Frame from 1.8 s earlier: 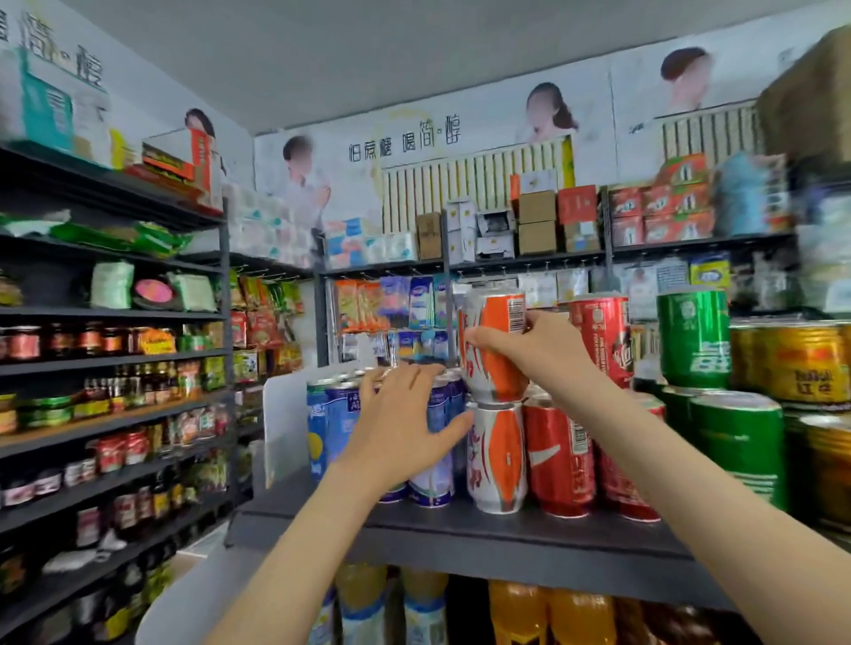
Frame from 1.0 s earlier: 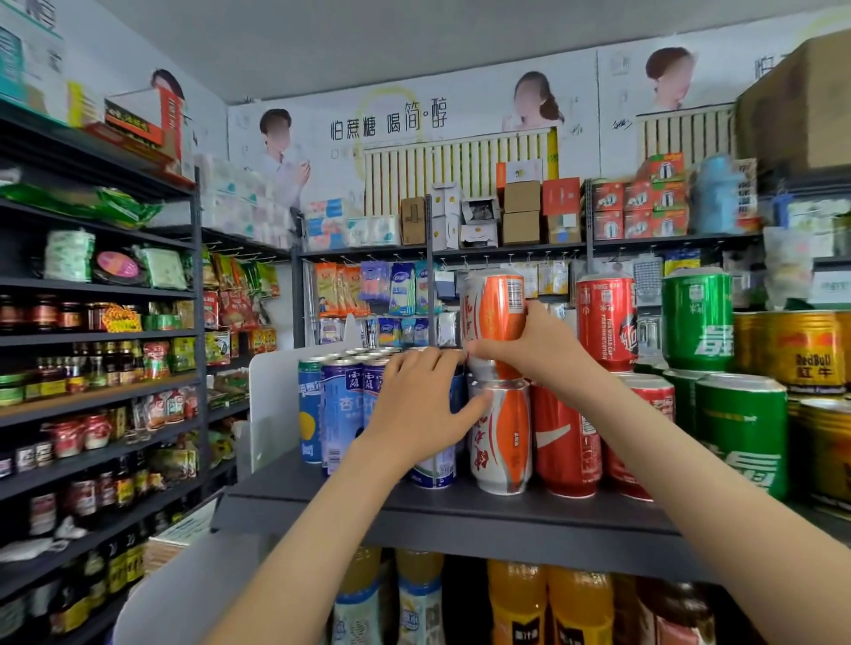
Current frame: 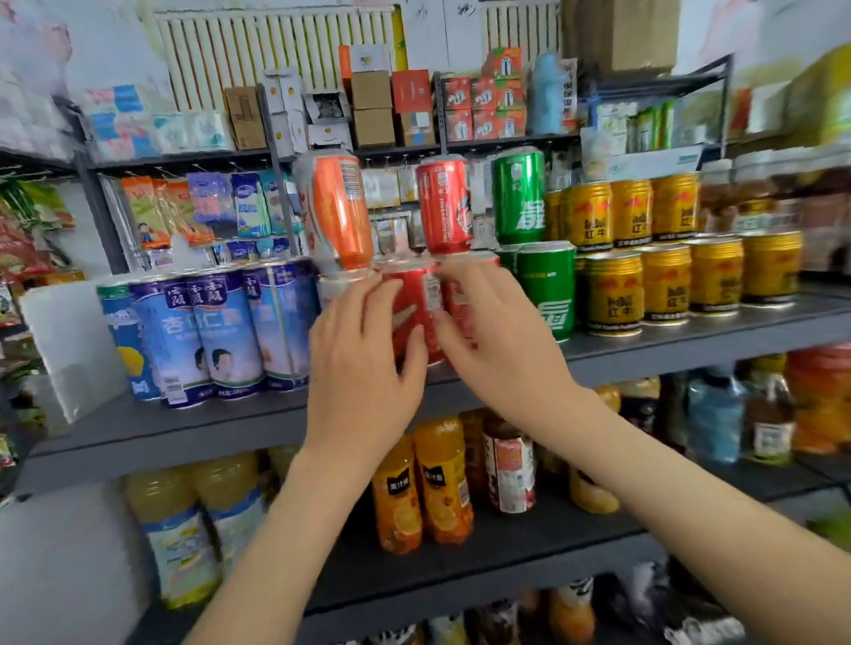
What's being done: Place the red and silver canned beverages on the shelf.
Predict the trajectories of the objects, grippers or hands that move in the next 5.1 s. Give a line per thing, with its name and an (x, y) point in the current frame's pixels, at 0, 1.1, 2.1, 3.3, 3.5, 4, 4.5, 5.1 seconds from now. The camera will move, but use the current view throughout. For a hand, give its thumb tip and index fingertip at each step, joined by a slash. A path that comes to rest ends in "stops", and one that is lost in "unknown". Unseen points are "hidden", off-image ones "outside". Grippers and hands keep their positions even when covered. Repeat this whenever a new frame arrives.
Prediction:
left hand: (415, 325)/(393, 283) outside outside outside outside outside outside outside
right hand: (438, 309)/(435, 272) outside outside outside outside outside outside outside

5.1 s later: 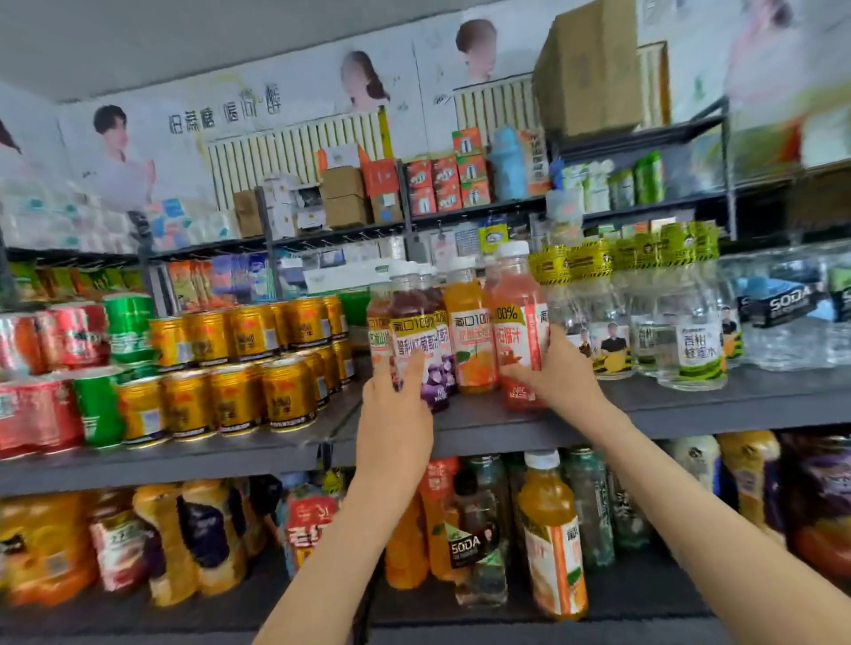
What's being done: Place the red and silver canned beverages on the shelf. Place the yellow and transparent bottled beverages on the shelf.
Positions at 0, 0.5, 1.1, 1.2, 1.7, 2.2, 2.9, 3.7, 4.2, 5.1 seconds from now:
orange juice bottle with white cap: (552, 537) (552, 537) (552, 537) (551, 526) (545, 544) (523, 363) (465, 332) stops
clear soda bottle with black cap: (475, 539) (475, 539) (475, 539) (475, 539) (475, 539) (475, 539) (475, 539) (475, 539) (461, 548) (836, 316)
left hand: (419, 394)/(413, 337) (428, 384)/(412, 321) (495, 570)/(488, 520) (492, 576)/(484, 522) (456, 531)/(456, 479) (421, 429)/(408, 381) (439, 384)/(387, 317) (436, 544)/(434, 506) (418, 572)/(419, 544) (659, 381)/(646, 339)
right hand: (501, 367)/(531, 340) (518, 369)/(539, 349) (528, 543)/(571, 501) (521, 568)/(576, 510) (519, 584)/(548, 538) (486, 401)/(519, 367) (476, 374)/(485, 310) (464, 539)/(497, 499) (444, 551)/(503, 491) (769, 332)/outside

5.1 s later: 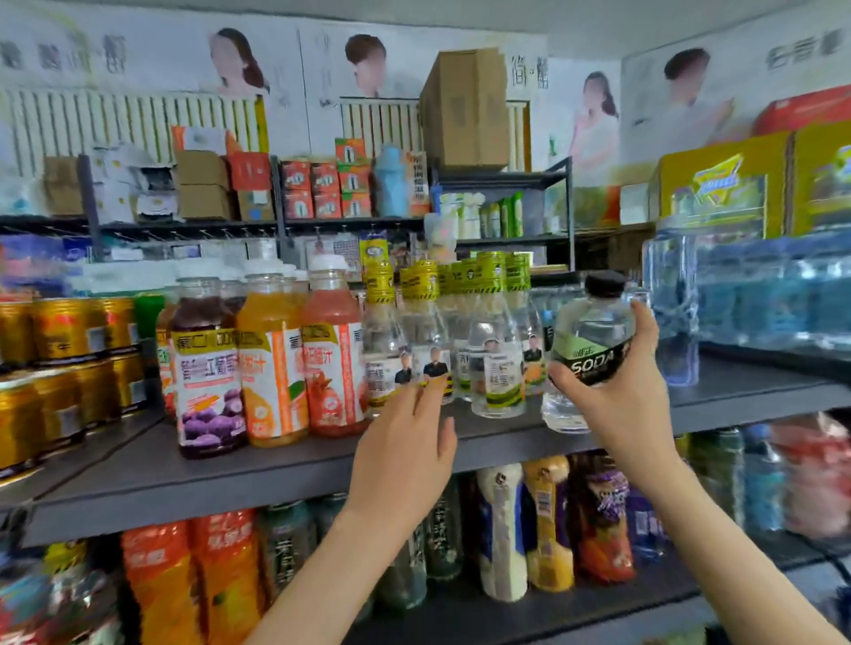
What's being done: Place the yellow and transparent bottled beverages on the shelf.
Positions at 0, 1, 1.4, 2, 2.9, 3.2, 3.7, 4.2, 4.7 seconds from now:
clear soda bottle with black cap: (588, 354) (652, 331) (663, 331) hidden hidden hidden hidden hidden hidden
left hand: (454, 413)/(447, 368) (532, 371)/(468, 316) (530, 385)/(484, 328) outside outside outside outside outside outside
right hand: (551, 364)/(629, 299) (619, 356)/(688, 312) (599, 379)/(647, 327) outside outside outside outside/(34, 632) outside outside

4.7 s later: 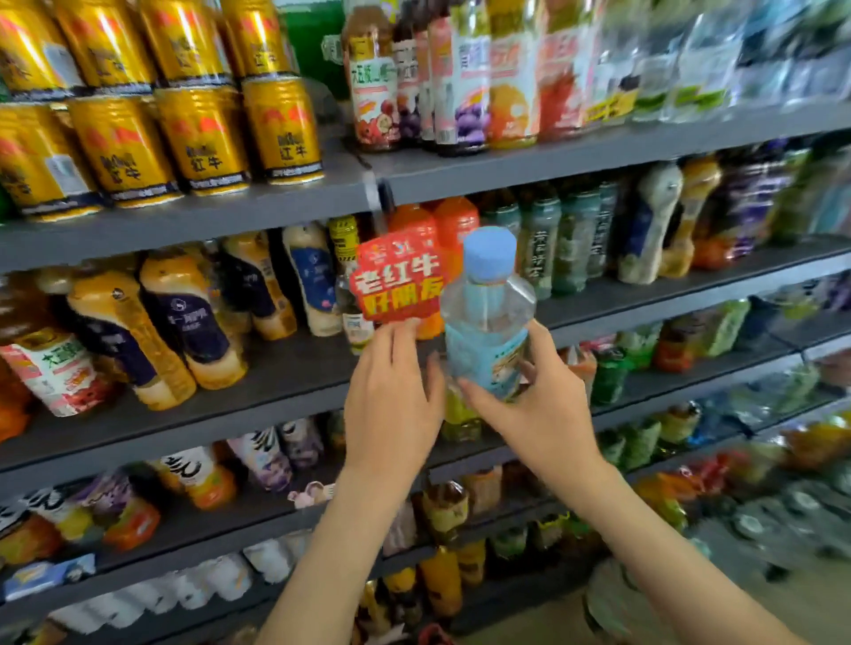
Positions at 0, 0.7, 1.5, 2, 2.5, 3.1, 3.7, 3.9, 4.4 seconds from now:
small water bottle with blue label: (487, 323) outside outside outside hidden hidden hidden hidden hidden
clear honey water bottle with yellow cap: (354, 293) (354, 293) (354, 293) (354, 293) (354, 293) (354, 293) (354, 293) (361, 289) (301, 328)
left hand: (432, 357)/(414, 325) outside outside outside (846, 242)/(813, 213) (447, 475)/(400, 454) (243, 412)/(212, 381) (224, 402)/(187, 345) (216, 395)/(169, 337)
right hand: (457, 379)/(494, 309) outside outside outside (845, 231)/(828, 212) (448, 462)/(425, 425) (327, 361)/(358, 306) (329, 329)/(385, 285) (284, 368)/(320, 314)

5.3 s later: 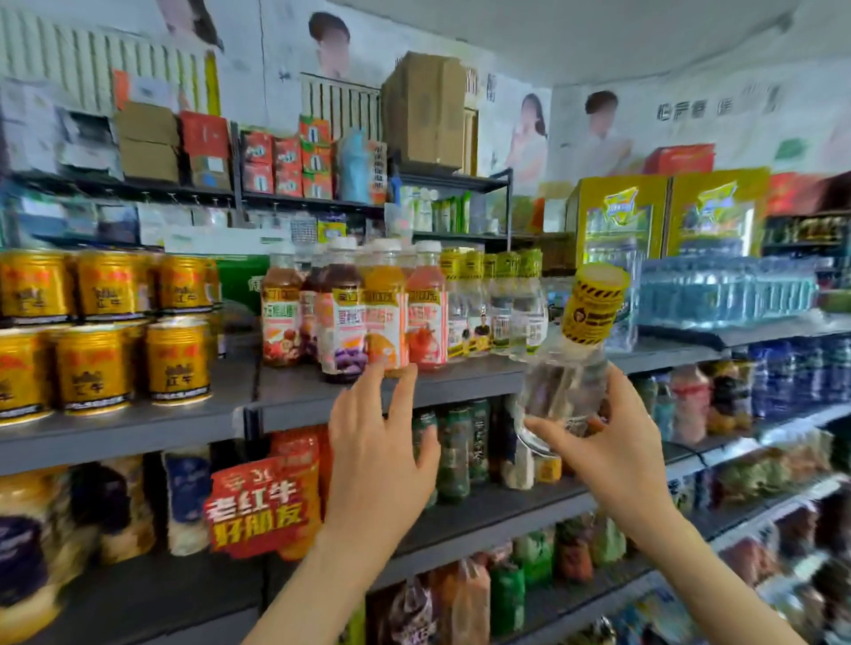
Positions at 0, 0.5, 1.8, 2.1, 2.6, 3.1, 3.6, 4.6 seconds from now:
clear honey water bottle with yellow cap: (569, 366) (513, 310) (470, 307) (470, 316) stops
cream and blue milk tea bottle: (516, 452) (516, 452) (516, 452) (515, 430) (508, 430) (480, 538) outside (178, 509)
left hand: (430, 429)/(409, 369) (454, 355)/(445, 301) (496, 343)/(459, 309) (515, 424)/(503, 393) (479, 509)/(464, 480) (490, 605)/(455, 561) outside (114, 617)/(86, 555)
right hand: (526, 421)/(564, 361) (491, 336)/(516, 320) (529, 438)/(548, 410) (505, 462)/(536, 430) (500, 456)/(521, 446) (478, 599)/(478, 550) outside/(161, 638) (168, 554)/(205, 496)

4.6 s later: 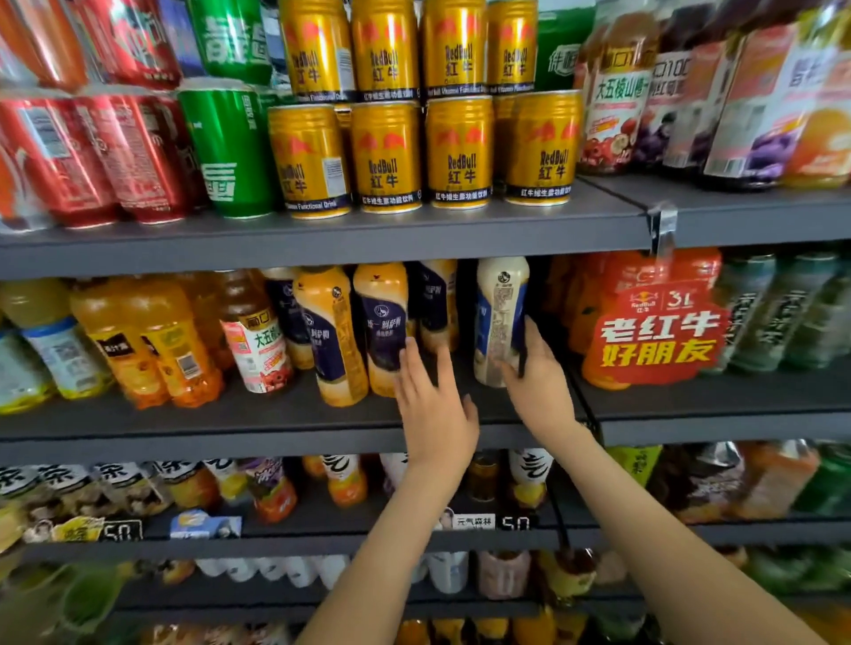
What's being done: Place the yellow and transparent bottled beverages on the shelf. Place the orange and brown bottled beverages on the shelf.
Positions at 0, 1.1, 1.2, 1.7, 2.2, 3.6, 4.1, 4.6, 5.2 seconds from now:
yellow and navy milk tea bottle: outside outside outside outside outside (443, 337) (437, 331) (437, 319) (402, 321)
left hand: (465, 401)/(439, 347) outside outside outside outside (365, 391)/(353, 342) (373, 393)/(362, 329) (367, 392)/(365, 330) (245, 381)/(204, 334)
right hand: (500, 360)/(526, 315) outside outside outside outside (426, 331)/(449, 323) (420, 389)/(452, 320) (432, 370)/(448, 305) (295, 392)/(294, 337)

